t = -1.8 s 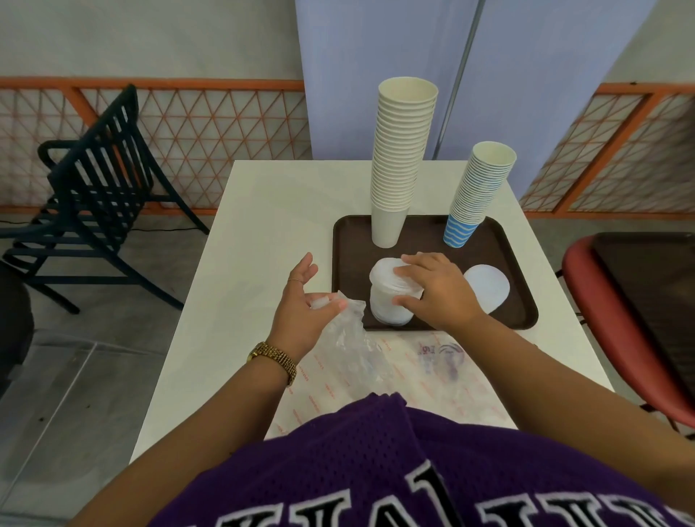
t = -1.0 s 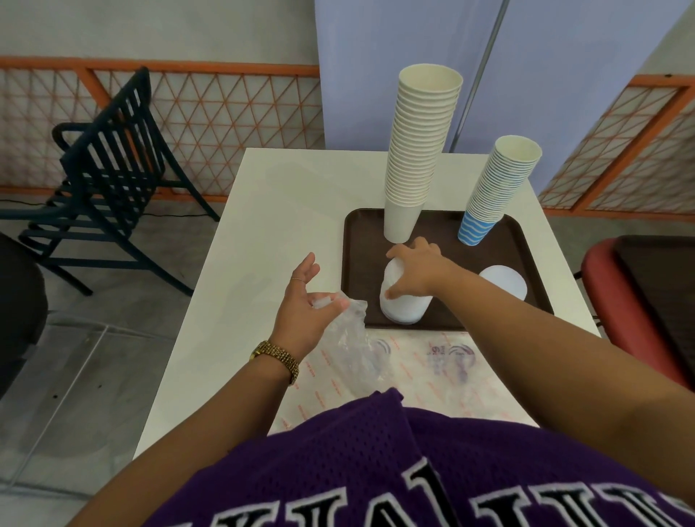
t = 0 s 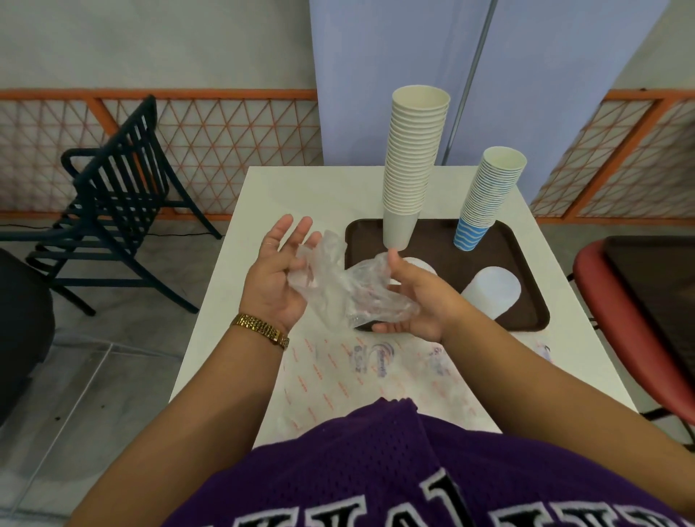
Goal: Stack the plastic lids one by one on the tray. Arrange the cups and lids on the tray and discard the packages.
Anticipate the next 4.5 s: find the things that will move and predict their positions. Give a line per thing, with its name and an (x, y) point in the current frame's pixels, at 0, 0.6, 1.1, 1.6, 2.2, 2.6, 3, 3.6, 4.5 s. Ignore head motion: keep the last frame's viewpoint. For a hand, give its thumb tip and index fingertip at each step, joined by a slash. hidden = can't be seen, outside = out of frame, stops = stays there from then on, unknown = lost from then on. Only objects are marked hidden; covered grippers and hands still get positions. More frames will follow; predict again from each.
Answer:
small clear plastic bag: (347, 287) (371, 308) (405, 297) (428, 306) (444, 383) (436, 392) (429, 395) (433, 393) (427, 376)
printed plastic cup packaging: (386, 369) (386, 369) (386, 369) (386, 369) (386, 369) (386, 369) (400, 383) (407, 384) (425, 401)
left hand: (306, 260)/(294, 220) (342, 287)/(326, 308) (367, 276)/(374, 261) (413, 311)/(387, 262) (398, 350)/(382, 344) (427, 388)/(421, 344) (417, 397)/(409, 360) (392, 381)/(381, 349) (394, 113)/(373, 113)
right hand: (382, 255)/(365, 278) (408, 285)/(391, 288) (443, 295)/(447, 292) (484, 317)/(479, 325) (504, 379)/(501, 391) (423, 379)/(415, 348) (434, 392)/(439, 354) (471, 371)/(476, 347) (430, 145)/(467, 116)

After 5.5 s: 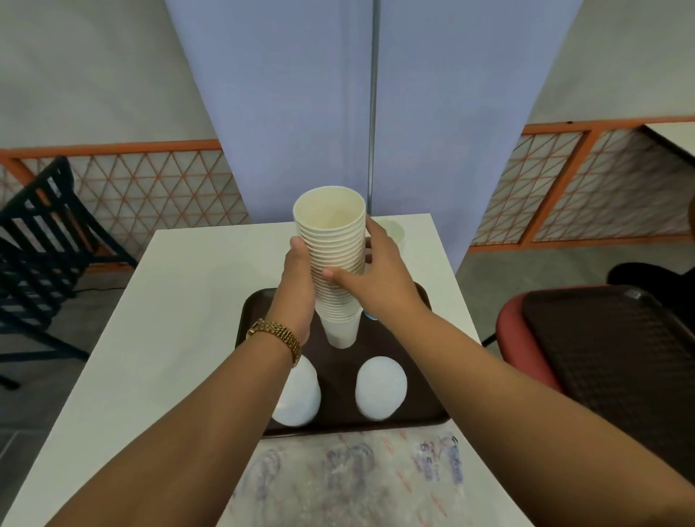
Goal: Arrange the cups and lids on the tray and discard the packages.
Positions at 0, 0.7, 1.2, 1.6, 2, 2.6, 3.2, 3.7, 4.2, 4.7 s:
tall stack of white paper cups: (335, 261) (334, 255) (334, 255) (334, 255) (334, 255) (334, 255) (334, 255) (334, 255) (335, 263) (317, 235)
stack of blue striped paper cups: (357, 320) (357, 320) (400, 253) (432, 264) (377, 303) (220, 275) (245, 275) stops
left hand: (294, 234)/(320, 237) (412, 311)/(373, 288) (417, 292)/(370, 274) (442, 291)/(411, 270) (399, 334)/(356, 294) (215, 282)/(215, 268) (232, 276)/(236, 269) (237, 302)/(247, 303) (296, 272)/(317, 283) (285, 246)/(311, 256)
right hand: (319, 266)/(358, 212) (410, 259)/(405, 255) (422, 247)/(397, 258) (445, 265)/(433, 266) (410, 286)/(397, 286) (248, 267)/(245, 266) (261, 268)/(263, 271) (280, 307)/(264, 313) (374, 269)/(344, 279) (346, 239)/(331, 252)

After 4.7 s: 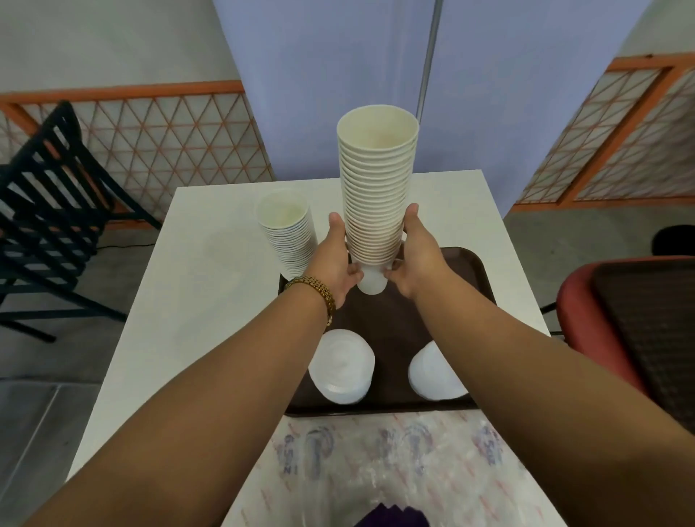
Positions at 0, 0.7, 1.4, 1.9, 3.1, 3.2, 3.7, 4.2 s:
stack of large plastic lids: (342, 366) (342, 366) (343, 368) (370, 333) (394, 315) stops
stack of small plastic lids: (435, 374) (435, 374) (435, 374) (435, 374) (434, 368) (434, 368) (378, 371) (309, 332)
left hand: (337, 212)/(364, 223) (317, 324)/(297, 311) (330, 350)/(332, 356) (358, 316)/(355, 324) (431, 358)/(416, 360) (430, 359)/(419, 360) (372, 359)/(367, 366) (301, 318)/(302, 327)
right hand: (411, 204)/(386, 218) (368, 313)/(390, 304) (353, 358)/(357, 363) (381, 328)/(389, 346) (430, 360)/(444, 328) (429, 360)/(438, 337) (382, 366)/(383, 367) (306, 322)/(319, 329)

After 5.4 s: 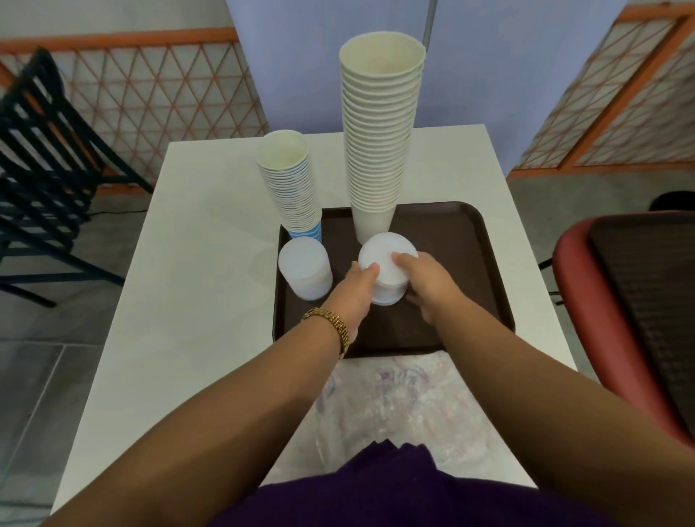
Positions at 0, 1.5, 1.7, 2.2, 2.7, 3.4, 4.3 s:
printed plastic cup packaging: (389, 407) (373, 422) (376, 444) (387, 507) (272, 458) (278, 464) outside
left hand: (378, 264)/(359, 263) (371, 473)/(375, 419) (397, 512)/(370, 442) outside/(357, 484) (293, 518)/(297, 510) (252, 520)/(240, 503) outside
right hand: (395, 253)/(398, 253) (409, 413)/(427, 386) (410, 436)/(418, 429) (385, 457)/(389, 465) (315, 478)/(335, 390) (307, 509)/(297, 463) outside

